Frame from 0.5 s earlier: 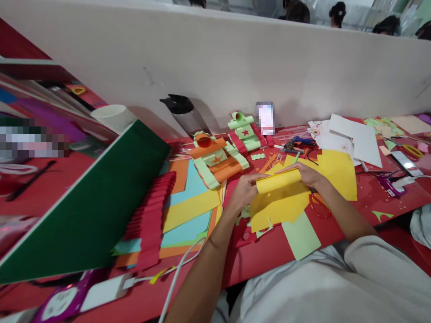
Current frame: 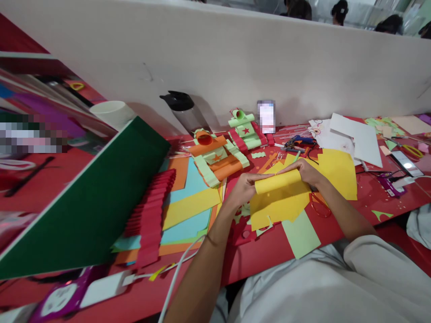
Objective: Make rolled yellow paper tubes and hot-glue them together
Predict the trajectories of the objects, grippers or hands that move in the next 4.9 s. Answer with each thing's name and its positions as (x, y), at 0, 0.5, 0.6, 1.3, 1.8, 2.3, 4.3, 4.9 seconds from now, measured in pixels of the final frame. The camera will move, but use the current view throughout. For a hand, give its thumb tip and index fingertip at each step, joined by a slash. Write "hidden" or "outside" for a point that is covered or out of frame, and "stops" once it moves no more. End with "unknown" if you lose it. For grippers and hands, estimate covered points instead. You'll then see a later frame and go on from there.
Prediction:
yellow paper tube: (277, 182) (273, 183) (272, 179) (274, 170) (277, 170) (292, 148) hidden hidden
yellow paper sheet: (269, 209) (269, 209) (269, 209) (269, 209) (269, 209) (269, 209) (277, 169) (274, 169)
right hand: (285, 178)/(275, 171) (285, 174)/(280, 168) (285, 174)/(278, 167) (291, 166)/(286, 161) (293, 164)/(290, 159) (307, 153)/(305, 146) (291, 161)/(291, 153) (292, 171)/(286, 169)

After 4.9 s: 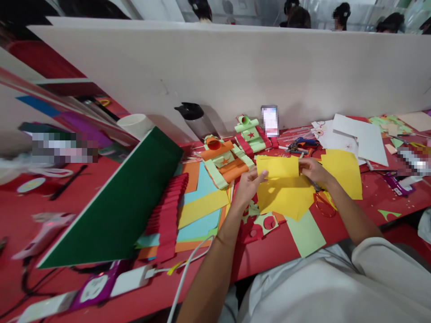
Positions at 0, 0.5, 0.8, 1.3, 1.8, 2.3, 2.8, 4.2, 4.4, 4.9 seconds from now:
yellow paper sheet: (277, 170) (280, 172) (283, 171) (282, 176) (282, 174) (279, 174) (281, 174) (287, 170) stops
left hand: (270, 171)/(270, 178) (267, 170)/(268, 177) (268, 175)/(267, 163) (267, 178)/(265, 178) (271, 181)/(262, 180) (268, 177)/(262, 170) (269, 175)/(264, 173) (271, 173)/(272, 172) stops
right hand: (296, 171)/(289, 169) (292, 168)/(288, 167) (292, 169)/(291, 167) (290, 174)/(292, 171) (291, 169)/(296, 168) (292, 172)/(290, 166) (290, 171)/(295, 171) (295, 166)/(300, 160) stops

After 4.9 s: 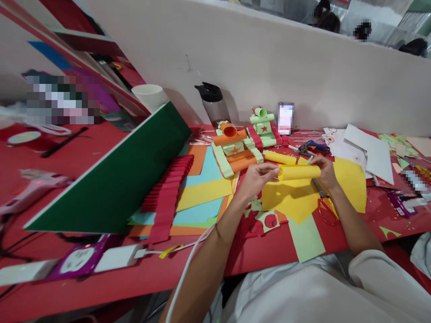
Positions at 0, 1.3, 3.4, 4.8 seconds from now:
yellow paper sheet: (299, 172) (296, 174) (289, 173) (289, 173)
left hand: (285, 171)/(281, 172) (280, 175)/(279, 177) (277, 175)/(274, 173) (271, 175)/(274, 164)
right hand: (304, 170)/(310, 165) (303, 170)/(308, 167) (302, 171)/(300, 168) (304, 175)/(301, 168)

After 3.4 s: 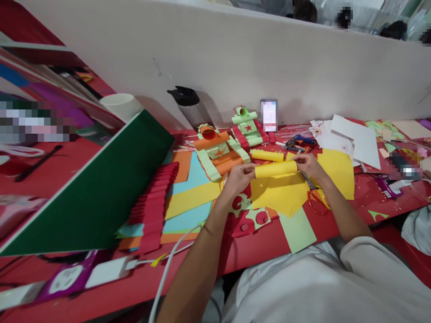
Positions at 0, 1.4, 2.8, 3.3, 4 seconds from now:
left hand: (264, 172)/(261, 170) (258, 173)/(260, 162) (269, 174)/(267, 162) (263, 172)/(259, 159) (265, 173)/(260, 160)
right hand: (289, 166)/(288, 163) (290, 169)/(287, 163) (292, 167)/(289, 160) (304, 153)/(304, 151) (305, 145)/(303, 142)

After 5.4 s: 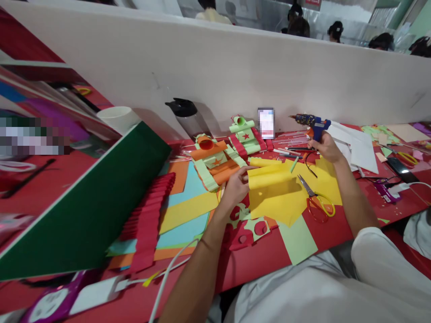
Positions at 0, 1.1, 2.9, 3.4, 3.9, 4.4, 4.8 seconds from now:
blue hot glue gun: (312, 124) (288, 151) (273, 167) (275, 169) (275, 168) (276, 167) (283, 162)
right hand: (307, 141)/(310, 138) (287, 157)/(289, 159) (271, 170)/(283, 168) (272, 173)/(281, 171) unknown

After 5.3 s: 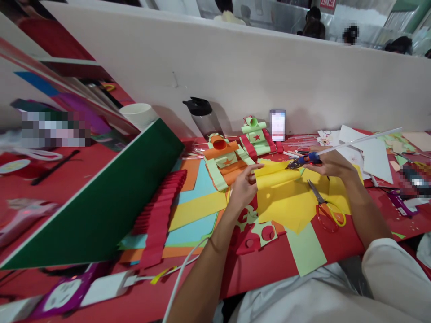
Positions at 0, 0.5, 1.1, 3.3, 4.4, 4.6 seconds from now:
blue hot glue gun: (304, 161) (312, 156) (311, 155) (302, 160) (292, 168) (294, 165)
right hand: (303, 164)/(314, 164) (310, 161)/(319, 164) (309, 160)/(319, 160) (302, 165)/(308, 166) (290, 172)/(298, 172) (292, 168)/(298, 167)

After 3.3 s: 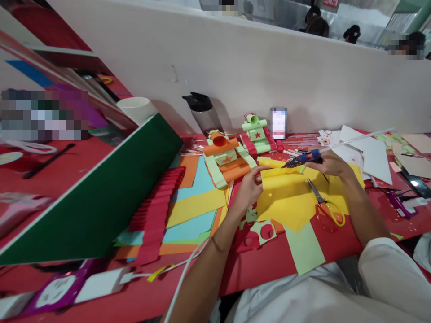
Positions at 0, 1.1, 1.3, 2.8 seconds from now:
blue hot glue gun: (303, 160) (292, 167) (294, 164) (309, 158)
right hand: (303, 164)/(308, 165) (290, 171)/(298, 171) (292, 167)/(299, 167) (307, 161)/(316, 165)

